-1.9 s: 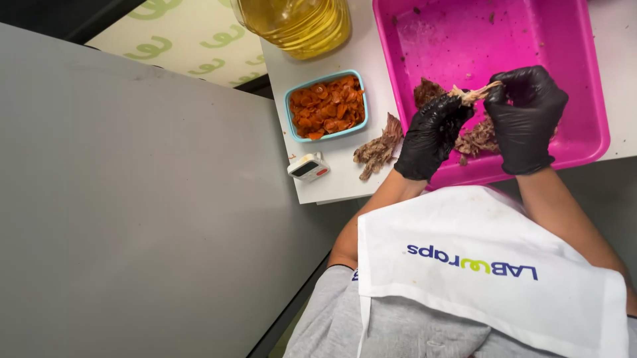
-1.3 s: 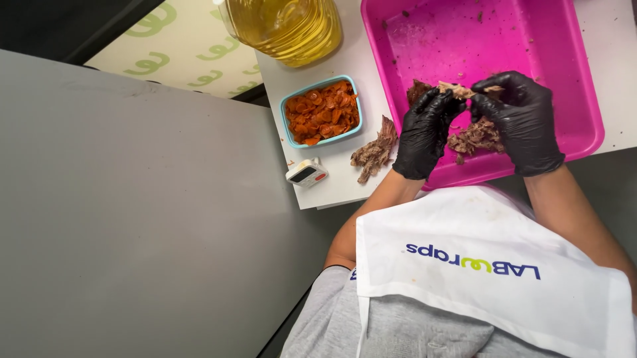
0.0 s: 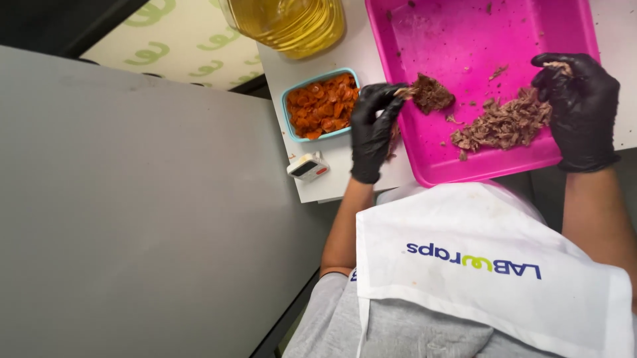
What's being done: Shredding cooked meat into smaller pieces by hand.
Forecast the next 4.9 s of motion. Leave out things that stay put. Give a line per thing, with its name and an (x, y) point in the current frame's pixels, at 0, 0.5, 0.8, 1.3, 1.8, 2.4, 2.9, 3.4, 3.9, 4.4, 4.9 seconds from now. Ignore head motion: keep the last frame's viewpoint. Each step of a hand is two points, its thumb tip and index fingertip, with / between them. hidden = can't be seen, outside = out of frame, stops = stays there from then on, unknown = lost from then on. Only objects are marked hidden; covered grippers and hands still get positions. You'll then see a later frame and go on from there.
pale stringy meat strip: (558, 68) (548, 55) (529, 69) (516, 78) (547, 77) (504, 87) (510, 89) (496, 89) (499, 95) (524, 82) (497, 105)
left hand: (401, 100)/(398, 88) (360, 146)/(362, 130) (364, 138)/(365, 125) (494, 97)/(498, 72) (463, 102)/(471, 95) (493, 107)/(494, 86) (484, 98)/(488, 92) (472, 100)/(475, 81) (479, 109)/(477, 94) (483, 127)/(486, 114) (468, 103)/(466, 91)
right hand: (552, 69)/(540, 69) (546, 71)/(531, 65) (522, 67)/(507, 64) (513, 82)/(519, 83) (540, 86)/(547, 88) (505, 93)/(513, 85) (520, 89)/(523, 83) (508, 101)/(509, 82) (500, 100)/(503, 94) (522, 93)/(523, 86) (498, 114)/(498, 100)

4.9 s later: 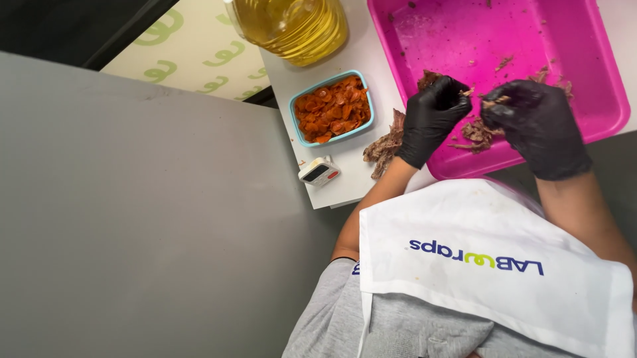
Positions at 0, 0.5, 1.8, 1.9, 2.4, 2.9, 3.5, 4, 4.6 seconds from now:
dark brown meat chunk: (429, 79) (429, 79) (429, 79) (429, 79) (448, 58) (444, 60) (439, 68) (423, 51) (424, 62)
left hand: (468, 101)/(465, 90) (472, 109)/(472, 83) (446, 98)/(458, 78) (452, 86)/(448, 74) (455, 43)/(462, 60) (450, 78)/(444, 53) (440, 68)/(448, 63) (417, 57)/(415, 32) (476, 87)/(476, 66)
right hand: (496, 109)/(494, 96) (490, 102)/(488, 88) outside outside (493, 64)/(487, 57) (467, 77)/(473, 60) (459, 87)/(457, 74) (479, 70)/(472, 58) (479, 82)/(482, 73)

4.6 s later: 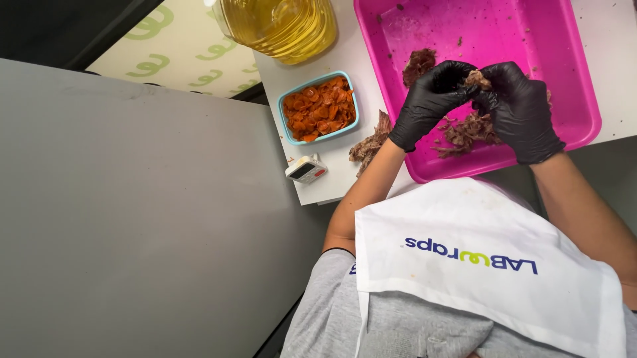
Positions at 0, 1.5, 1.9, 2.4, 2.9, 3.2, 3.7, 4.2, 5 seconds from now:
light brown meat piece: (477, 80) (478, 92) (450, 86) (475, 104) (475, 104) (461, 108) (477, 111) (462, 105) (473, 105)
left hand: (472, 91)/(473, 70) (474, 99)/(476, 85) (447, 89)/(445, 71) (500, 107)/(500, 81) (491, 113)/(492, 92) (483, 112)/(481, 102) (499, 112)/(498, 103) (489, 105)/(477, 101) (499, 109)/(489, 90)
right hand: (477, 87)/(480, 78) (492, 92)/(498, 62) (506, 104)/(519, 83) (510, 96)/(524, 89) (502, 111)/(510, 100) (560, 78)/(569, 73) (512, 112)/(517, 105) (510, 120)/(517, 106) (523, 134)/(518, 124)

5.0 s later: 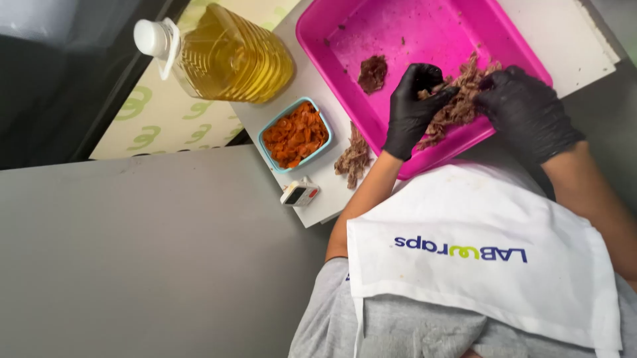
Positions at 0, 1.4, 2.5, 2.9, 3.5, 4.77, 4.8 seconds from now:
light brown meat piece: (428, 93) hidden (437, 86) (449, 91) (463, 90) (447, 86) (447, 84)
left hand: (454, 90)/(438, 76) (439, 99)/(438, 93) (429, 92)/(429, 74) (437, 91)/(437, 71) (372, 70)/(371, 58) (442, 91)/(439, 80) (441, 91)/(438, 79)
right hand: (484, 107)/(476, 99) (477, 88)/(474, 86) (449, 92)/(450, 77) (449, 97)/(453, 88) (466, 97)/(471, 86) (452, 89)/(457, 77) (452, 88)/(456, 77)

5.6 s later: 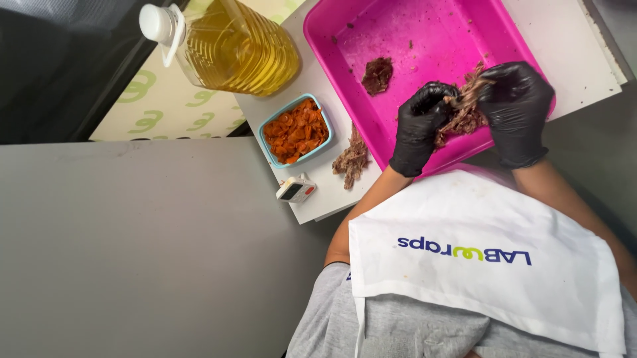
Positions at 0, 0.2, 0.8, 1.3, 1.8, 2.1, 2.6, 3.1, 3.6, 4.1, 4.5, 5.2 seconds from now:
light brown meat piece: (457, 99) (440, 96) (466, 97) (461, 96) (460, 103) (459, 107) (458, 100) (457, 93) (456, 86) (456, 95) (455, 91) (460, 95)
left hand: (448, 104)/(450, 98) (438, 99)/(443, 97) (461, 106)/(458, 99) (453, 99)/(448, 85) (442, 131)/(449, 119) (460, 113)/(456, 103) (418, 88)/(417, 79) (448, 127)/(453, 117) (454, 94)/(453, 82) (458, 100)/(459, 85) (456, 97)/(454, 81) (459, 102)/(454, 82)
right hand: (482, 86)/(487, 82) (522, 70)/(528, 64) (470, 100)/(474, 94) (466, 113)/(470, 106) (475, 112)/(478, 100) (471, 111)/(473, 99) (476, 120)/(479, 107) (482, 104)/(478, 90) (463, 91)/(471, 80) (463, 101)/(468, 89) (464, 102)/(467, 92) (468, 105)/(473, 86)

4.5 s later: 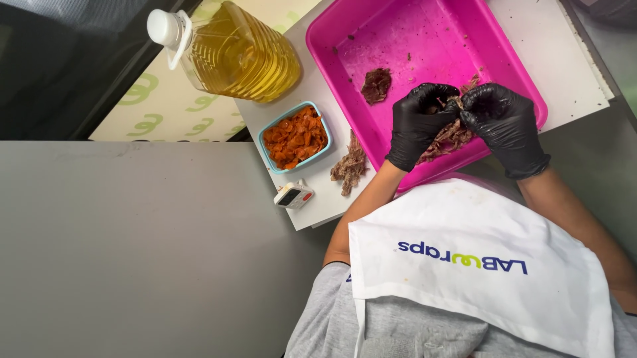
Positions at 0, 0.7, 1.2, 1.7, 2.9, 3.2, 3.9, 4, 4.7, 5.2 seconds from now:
light brown meat piece: (454, 101) (459, 106) (439, 124) (476, 111) (471, 111) (466, 118) (444, 129) (435, 126) (456, 118) (465, 110)
left hand: (455, 107)/(453, 92) (457, 112)/(453, 93) (458, 123)/(459, 107) (470, 120)/(471, 105) (461, 118)/(461, 104) (469, 124)/(469, 110) (456, 131)/(458, 117) (452, 127)/(455, 112) (439, 91)/(458, 73) (453, 118)/(452, 98)
right hand: (463, 113)/(465, 103) (467, 115)/(471, 97) (516, 97)/(524, 96) (484, 120)/(486, 110) (475, 117)/(480, 101) (478, 121)/(486, 107) (524, 99)/(530, 97) (536, 92)/(540, 92) (469, 127)/(477, 109) (468, 114)/(478, 103)

